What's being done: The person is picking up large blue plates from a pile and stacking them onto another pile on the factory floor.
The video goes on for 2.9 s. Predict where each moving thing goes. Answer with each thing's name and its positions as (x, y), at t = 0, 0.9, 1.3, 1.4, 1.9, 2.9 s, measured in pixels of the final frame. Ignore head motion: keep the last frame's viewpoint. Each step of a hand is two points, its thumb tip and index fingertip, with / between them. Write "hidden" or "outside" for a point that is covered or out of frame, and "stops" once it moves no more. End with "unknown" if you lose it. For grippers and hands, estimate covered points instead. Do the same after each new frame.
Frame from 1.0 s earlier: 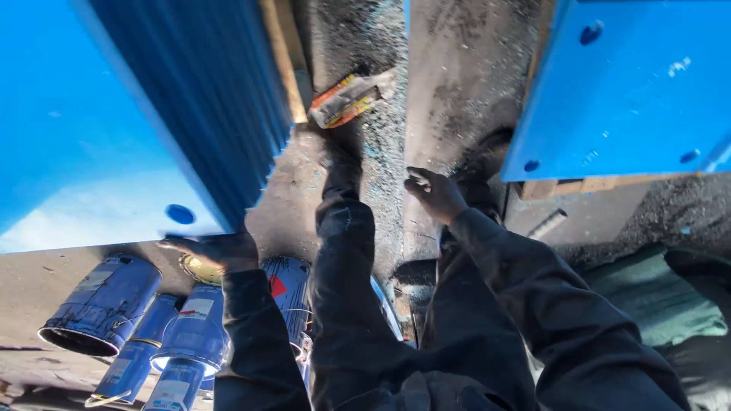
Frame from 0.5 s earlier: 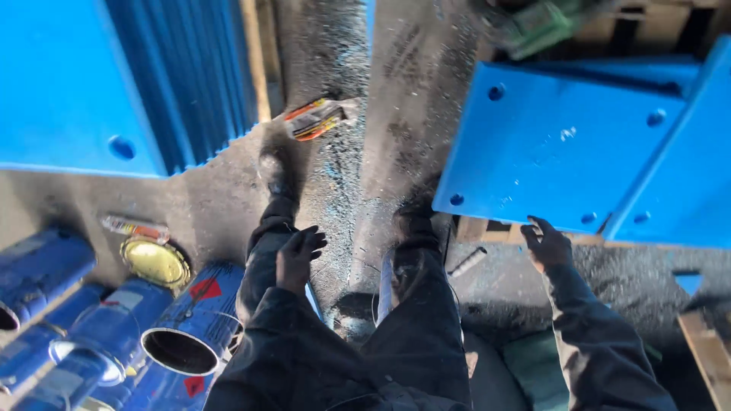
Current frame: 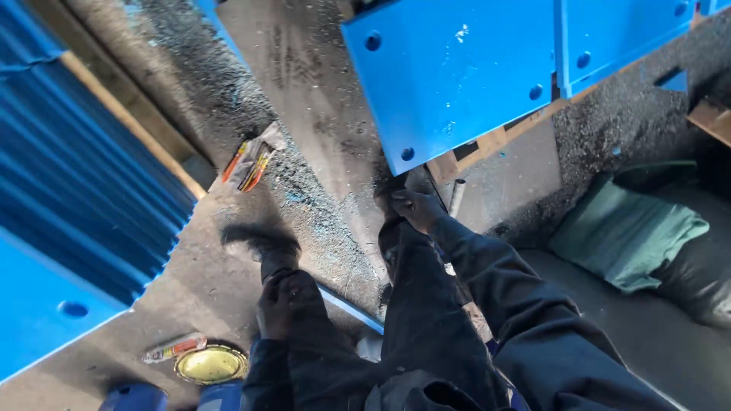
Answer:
blue square plate with corner holes: (463, 66) (442, 113) (438, 223) (425, 229) (76, 229) (46, 325)
left hand: (288, 280)/(287, 271) (359, 148)/(364, 166) (344, 290)/(336, 270) (313, 318)/(315, 313) outside (215, 272)/(214, 268)
right hand: (397, 208)/(395, 194) (551, 110)/(553, 126) (555, 191)/(558, 182) (551, 200)/(552, 187) (174, 229)/(200, 203) (283, 193)/(282, 185)

